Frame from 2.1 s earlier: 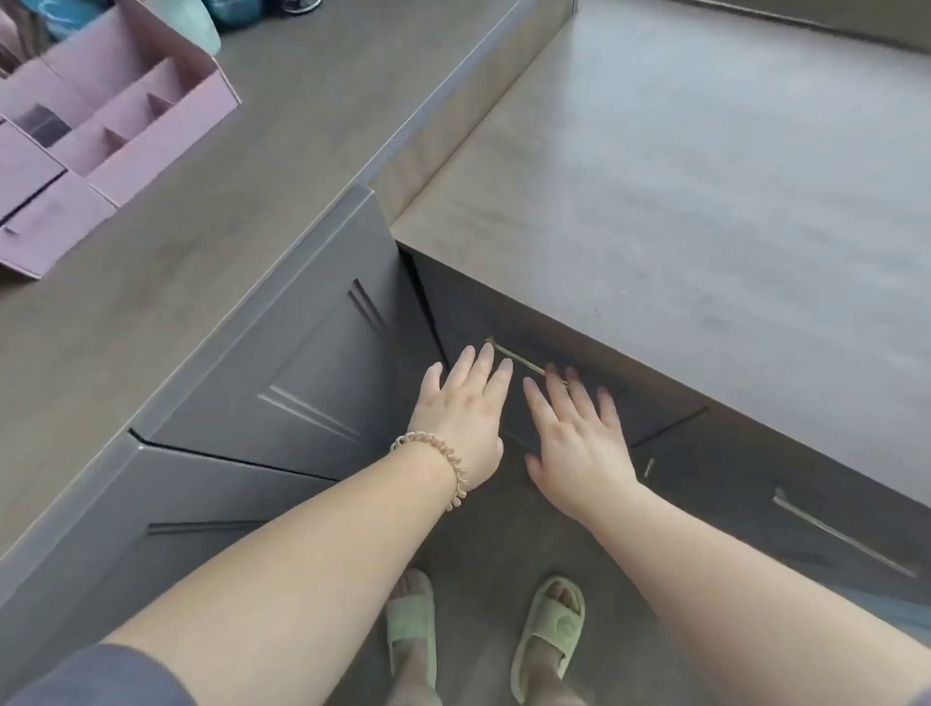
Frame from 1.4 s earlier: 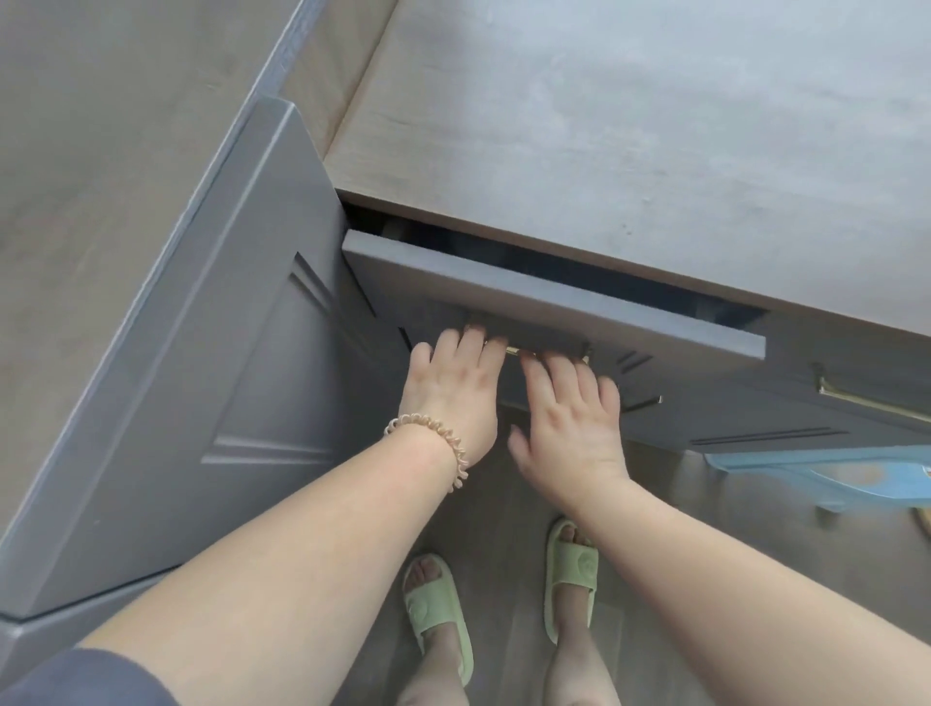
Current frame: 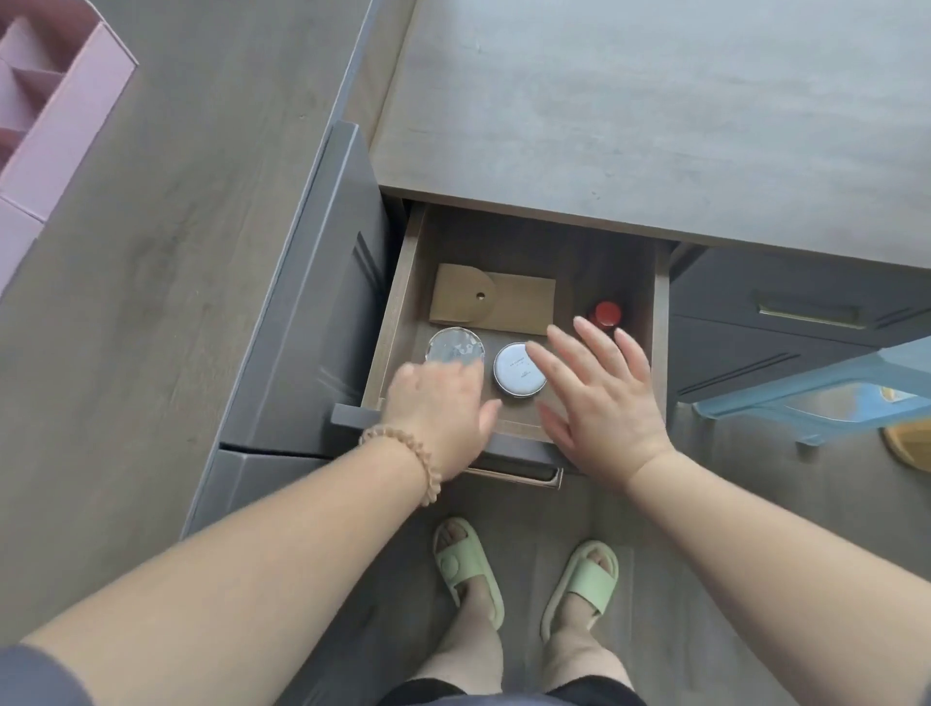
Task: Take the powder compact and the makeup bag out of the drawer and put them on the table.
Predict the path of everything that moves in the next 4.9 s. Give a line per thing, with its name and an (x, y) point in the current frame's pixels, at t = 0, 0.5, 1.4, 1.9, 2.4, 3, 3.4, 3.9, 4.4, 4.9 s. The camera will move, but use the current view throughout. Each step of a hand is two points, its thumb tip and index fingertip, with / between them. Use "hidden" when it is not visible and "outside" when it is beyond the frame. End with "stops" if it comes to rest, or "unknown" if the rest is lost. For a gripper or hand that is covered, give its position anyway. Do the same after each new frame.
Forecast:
marbled round powder compact: (455, 351) (477, 332) outside outside outside outside outside stops
plain silver round compact: (519, 370) (514, 369) outside outside outside outside stops
left hand: (504, 391)/(482, 363) (463, 374)/(466, 326) (900, 310)/(886, 184) outside outside outside outside outside (661, 414)/(591, 353) (529, 341)/(480, 296)
right hand: (542, 400)/(536, 348) (518, 390)/(492, 341) outside outside outside outside outside outside (744, 387)/(703, 333) (531, 317)/(503, 278)

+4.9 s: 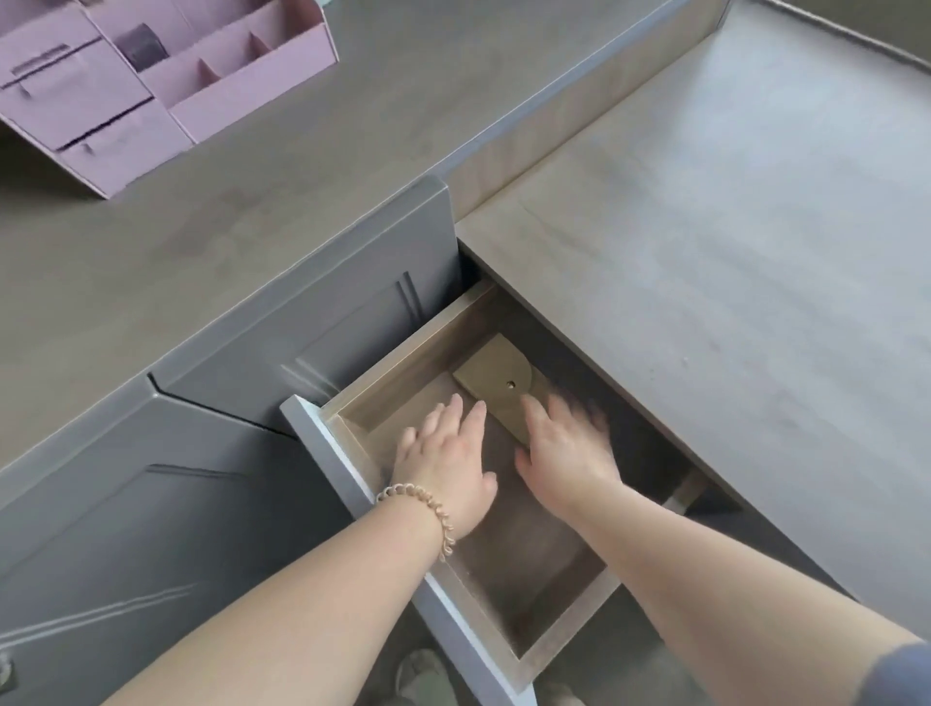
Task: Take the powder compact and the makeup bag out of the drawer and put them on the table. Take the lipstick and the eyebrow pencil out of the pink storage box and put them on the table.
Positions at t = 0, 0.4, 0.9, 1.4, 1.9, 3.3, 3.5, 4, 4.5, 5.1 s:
beige makeup bag: (509, 386) (509, 392) (501, 396) outside hidden hidden hidden hidden hidden hidden
left hand: (493, 460)/(482, 388) (484, 456)/(494, 397) (497, 400)/(456, 351) outside unknown
right hand: (519, 440)/(523, 386) (517, 430)/(538, 376) (512, 443)/(524, 367) outside unknown

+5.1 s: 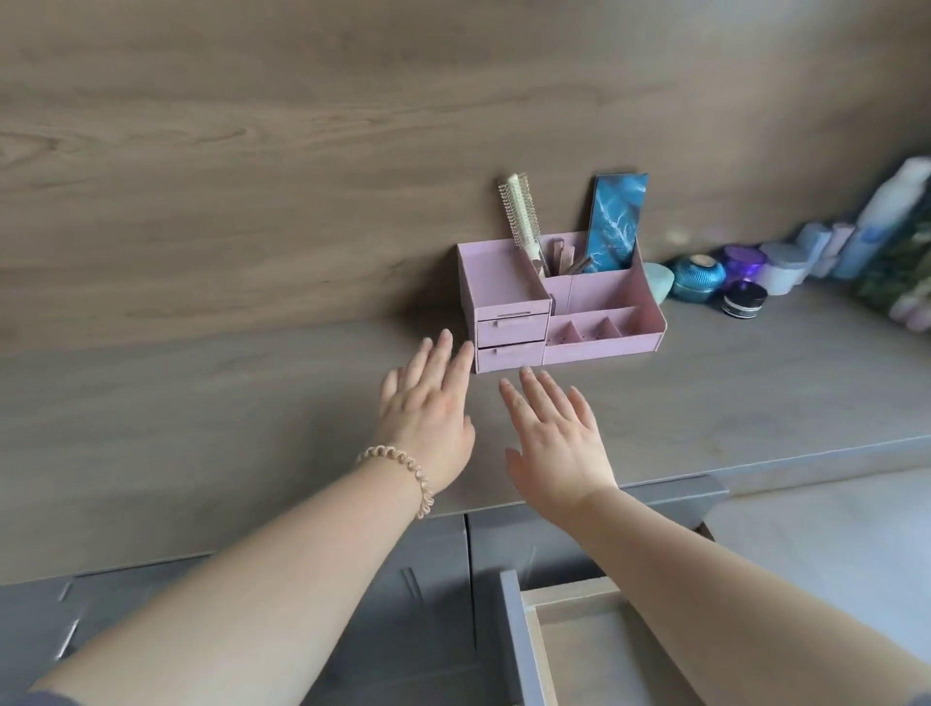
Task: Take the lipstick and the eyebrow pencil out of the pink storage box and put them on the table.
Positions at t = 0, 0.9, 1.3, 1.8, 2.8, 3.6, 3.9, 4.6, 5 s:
small pink organizer drawer: (509, 357) (504, 359) (505, 371) (517, 389) (524, 396) stops
black lipstick: hidden hidden (465, 326) (465, 326) (491, 341) outside hidden hidden hidden
pink lip glaze with white cap: hidden hidden hidden (521, 372) (519, 366) outside hidden hidden hidden
left hand: (463, 407)/(466, 333) (461, 353)/(480, 306) (456, 349)/(478, 306) (453, 348)/(477, 302) (516, 374)/(491, 390) outside unknown
right hand: (510, 438)/(504, 370) (512, 371)/(508, 360) (528, 381)/(517, 369) (555, 418)/(531, 406) (516, 352)/(533, 364) outside unknown

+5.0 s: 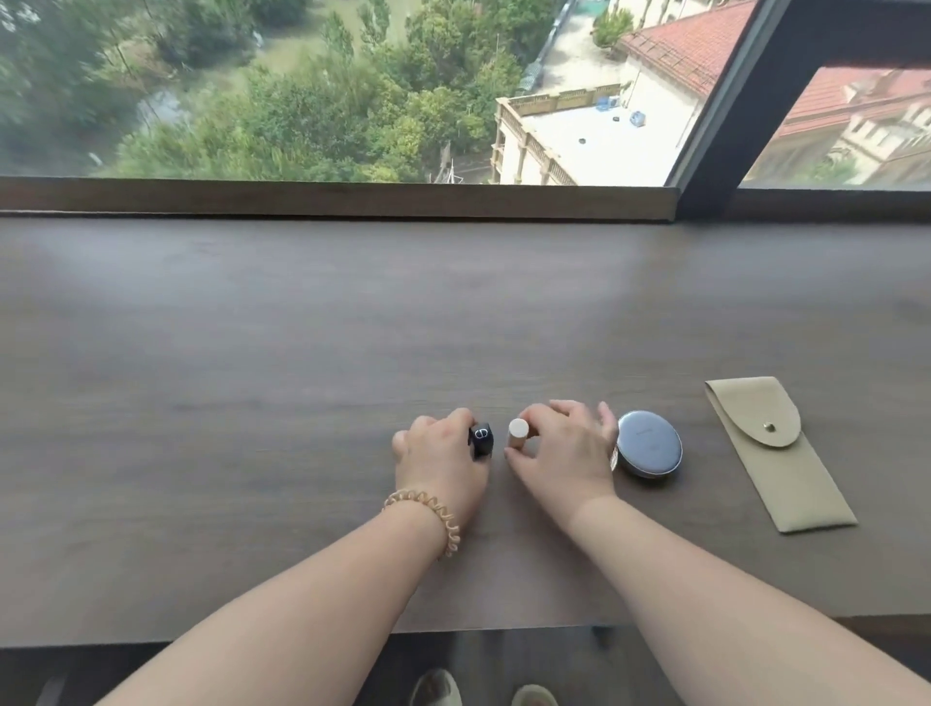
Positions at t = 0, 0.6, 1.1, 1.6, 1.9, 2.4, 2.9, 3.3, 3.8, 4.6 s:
black lipstick: (480, 440) (499, 440) stops
left hand: (478, 425)/(473, 429) (466, 421)/(419, 364) outside unknown
right hand: (514, 432)/(519, 429) (512, 418)/(525, 358) outside unknown

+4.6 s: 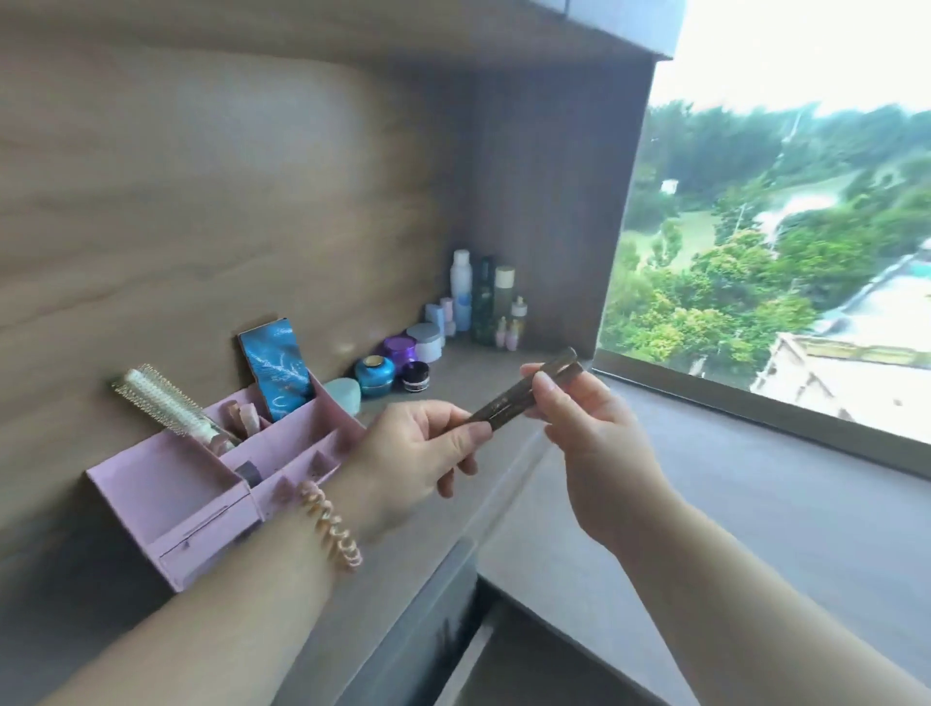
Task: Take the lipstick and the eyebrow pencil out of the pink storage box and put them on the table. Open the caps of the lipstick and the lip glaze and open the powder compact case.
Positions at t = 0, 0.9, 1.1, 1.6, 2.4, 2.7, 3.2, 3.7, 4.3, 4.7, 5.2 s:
brown eyebrow pencils: (521, 393) hidden hidden hidden outside outside outside outside stops

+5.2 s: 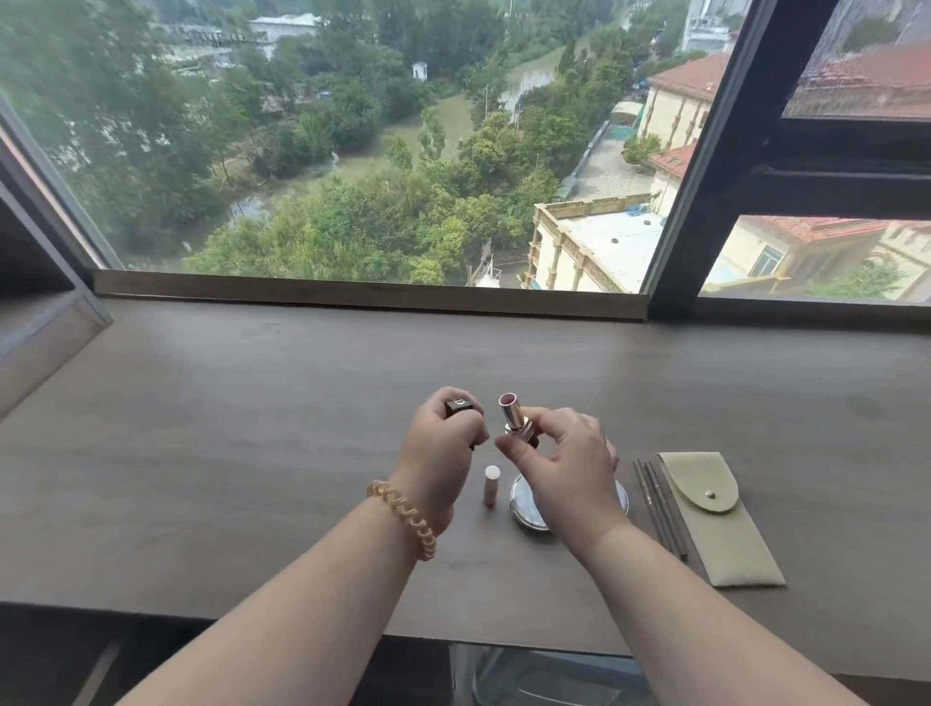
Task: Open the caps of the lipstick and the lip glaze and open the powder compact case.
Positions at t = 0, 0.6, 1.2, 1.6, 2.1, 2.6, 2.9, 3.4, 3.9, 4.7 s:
black lipstick: (515, 418) (510, 449) (484, 446) (460, 449) (466, 483) (466, 494) stops
black lipstick cap: (460, 409) (459, 428) (435, 426) (423, 442) (441, 485) (428, 485) (436, 491) (439, 514) stops
pink lip glaze with white cap: (490, 485) (490, 485) (490, 485) (490, 485) (491, 483) (499, 478) (507, 476) (525, 442) (542, 410) (515, 421)
left hand: (486, 429)/(483, 415) (519, 431)/(513, 420) (492, 428)/(486, 422) (470, 447)/(463, 433) (476, 489)/(471, 474) (448, 498)/(442, 483) (453, 497)/(443, 485) (465, 513)/(436, 448) (550, 408)/(516, 439) (521, 418)/(498, 439)
right hand: (494, 431)/(501, 423) (502, 467)/(497, 435) (485, 458)/(476, 427) (528, 448)/(524, 433) (492, 485)/(494, 463) (491, 477)/(494, 468) (498, 474)/(503, 471) (520, 440)/(528, 440) (525, 353)/(552, 424) (540, 368)/(537, 435)

